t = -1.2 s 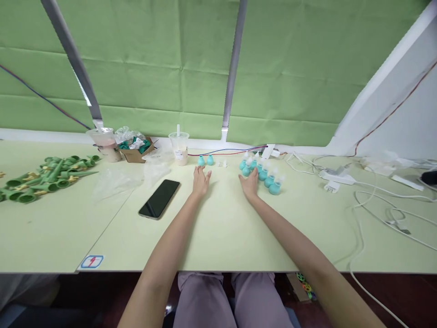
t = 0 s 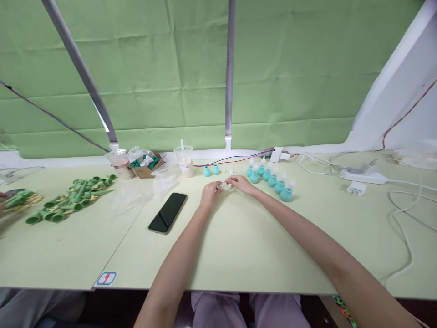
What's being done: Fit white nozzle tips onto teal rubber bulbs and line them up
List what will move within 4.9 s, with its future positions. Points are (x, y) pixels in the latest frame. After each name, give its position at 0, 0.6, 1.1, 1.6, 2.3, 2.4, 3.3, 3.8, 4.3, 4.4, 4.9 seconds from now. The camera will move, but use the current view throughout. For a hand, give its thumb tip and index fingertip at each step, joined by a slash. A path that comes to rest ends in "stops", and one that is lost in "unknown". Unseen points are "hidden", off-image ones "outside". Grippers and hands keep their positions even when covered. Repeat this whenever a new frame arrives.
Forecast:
white nozzle collar: (224, 186) (220, 192) (223, 191) (222, 191) (221, 176) (224, 181) (231, 187) (232, 188) (236, 190) stops
thin white nozzle tip: hidden (233, 173) (234, 173) (234, 171) (225, 174) (227, 178) (235, 187) (235, 188) (237, 191) stops
left hand: (222, 189)/(222, 185) (220, 192)/(222, 186) (220, 192)/(223, 187) (219, 193)/(222, 189) (222, 186)/(220, 178) (224, 184)/(222, 178) (234, 189)/(234, 183) (235, 187)/(232, 187) (236, 188)/(237, 187) stops
right hand: (227, 180)/(226, 182) (239, 172)/(234, 171) (237, 171)/(234, 172) (235, 171)/(234, 170) (226, 173)/(225, 172) (229, 177)/(229, 176) (235, 186)/(236, 187) (235, 186)/(234, 188) (236, 191)/(233, 187) (238, 192)/(235, 188) (240, 191)/(237, 188)

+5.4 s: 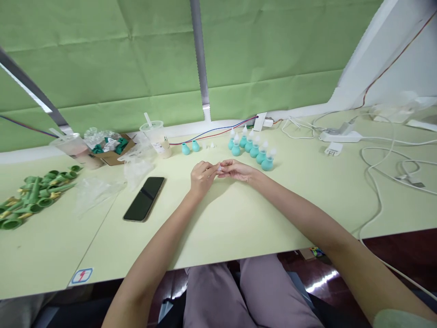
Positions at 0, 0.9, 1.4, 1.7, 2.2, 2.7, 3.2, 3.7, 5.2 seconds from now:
white nozzle collar: (219, 169) (214, 162) (201, 172) (201, 166) (199, 171) (198, 170) (200, 170) (207, 171) (212, 167)
thin white nozzle tip: (221, 169) (216, 162) (204, 173) (204, 166) (202, 170) (201, 170) (203, 170) (209, 171) hidden
translucent nozzle cap: (206, 146) (206, 146) (206, 146) (206, 146) (206, 146) (203, 148) (197, 154) (210, 171) (215, 167)
left hand: (219, 168)/(221, 166) (214, 164)/(211, 161) (205, 176)/(204, 170) (199, 168)/(202, 164) (202, 171)/(200, 168) (202, 172)/(201, 168) (201, 172)/(202, 168) (211, 174)/(211, 169) (216, 167)/(216, 165)
right hand: (220, 171)/(220, 168) (217, 159)/(215, 158) (230, 163)/(226, 159) (219, 153)/(216, 153) (208, 149)/(206, 148) (209, 149)/(206, 149) (199, 156)/(199, 157) (211, 171)/(211, 171) (213, 168)/(213, 165)

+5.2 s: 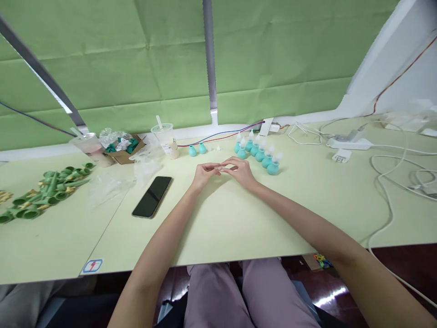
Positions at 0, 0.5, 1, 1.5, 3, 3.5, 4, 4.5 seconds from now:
teal rubber bulb: (193, 151) (193, 151) (193, 151) (193, 151) (193, 151) (193, 151) (202, 156) (213, 174)
translucent nozzle cap: (223, 168) (223, 167) (225, 166) (232, 165) (226, 165) (225, 164) (227, 161) (227, 167)
left hand: (223, 169)/(222, 166) (223, 168)/(220, 167) (222, 173)/(219, 170) (220, 171)/(219, 170) (223, 170)/(225, 166) (199, 157)/(192, 149) (204, 157)/(203, 157) (221, 174)/(219, 176)
right hand: (220, 170)/(220, 166) (220, 171)/(219, 166) (224, 168)/(222, 163) (230, 167)/(229, 164) (224, 168)/(224, 163) (230, 161)/(229, 159) (225, 163)/(226, 163) (224, 168)/(225, 166)

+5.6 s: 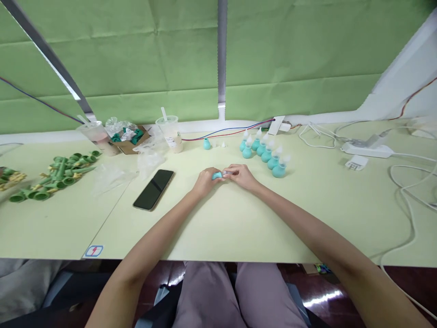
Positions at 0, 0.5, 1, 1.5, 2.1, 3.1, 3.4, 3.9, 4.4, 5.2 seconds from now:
teal rubber bulb: (216, 176) (217, 166) (228, 166) (233, 166) (243, 160) (237, 158) (235, 160) (247, 158) (251, 159) (250, 159)
white nozzle collar: (224, 174) (224, 158) (232, 156) (231, 157) (242, 150) (240, 149) (236, 151) (248, 147) (253, 150) (252, 150)
translucent nozzle cap: (227, 173) (226, 153) (233, 151) (230, 151) (241, 144) (242, 144) (237, 146) (248, 142) (255, 145) (253, 145)
left hand: (225, 178)/(222, 175) (216, 164)/(212, 152) (214, 164)/(209, 151) (200, 161)/(202, 161) (202, 162)/(205, 163) (204, 164)/(207, 165) (205, 165)/(207, 166) stops
right hand: (223, 174)/(221, 175) (224, 168)/(226, 152) (225, 166)/(227, 163) (228, 164)/(230, 163) (234, 159)/(235, 159) (233, 159)/(234, 153) (230, 162)/(234, 156) (243, 161)/(247, 154) (250, 158)/(252, 155) (231, 156)/(227, 154)

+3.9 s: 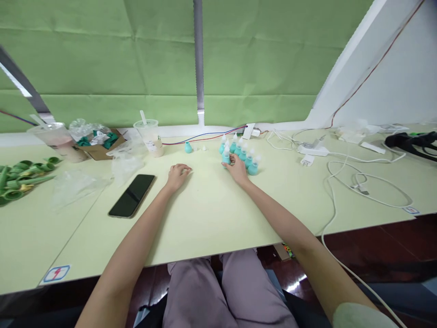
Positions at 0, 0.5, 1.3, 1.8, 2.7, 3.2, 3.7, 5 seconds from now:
white nozzle collar: (204, 149) (204, 149) (204, 149) (199, 154) (190, 165) (192, 167) hidden hidden
left hand: (188, 170)/(191, 170) (189, 170)/(191, 171) (189, 171)/(191, 171) (187, 171)/(191, 169) (192, 168)/(190, 165) (192, 169)/(190, 166) (176, 170)/(176, 170) (180, 167)/(175, 157)
right hand: (223, 163)/(226, 156) (229, 160)/(230, 157) (213, 159)/(209, 157) (201, 145)/(197, 147) unknown

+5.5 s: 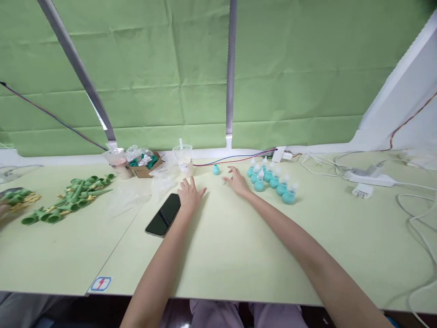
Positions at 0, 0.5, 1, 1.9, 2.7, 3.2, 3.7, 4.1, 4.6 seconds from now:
white nozzle collar: hidden (202, 195) (220, 191) (234, 192) (233, 195) (236, 198) (239, 200) (239, 199) (237, 196)
thin white nozzle tip: hidden (235, 169) (227, 183) (237, 193) (237, 195) (238, 198) (240, 200) (240, 199) (239, 196)
left hand: (203, 187)/(192, 178) (202, 198)/(200, 196) (223, 190)/(222, 189) (235, 192)/(230, 194) (232, 196)/(234, 194) (234, 197)/(234, 199) (236, 200)/(238, 201) (233, 200)/(239, 198) (231, 196)/(237, 192)
right hand: (228, 177)/(228, 167) (237, 173)/(231, 173) (229, 179)/(227, 180) (237, 194)/(237, 193) (237, 195)/(236, 195) (238, 198)/(236, 195) (241, 200)/(240, 199) (241, 199)/(238, 198) (239, 195)/(238, 194)

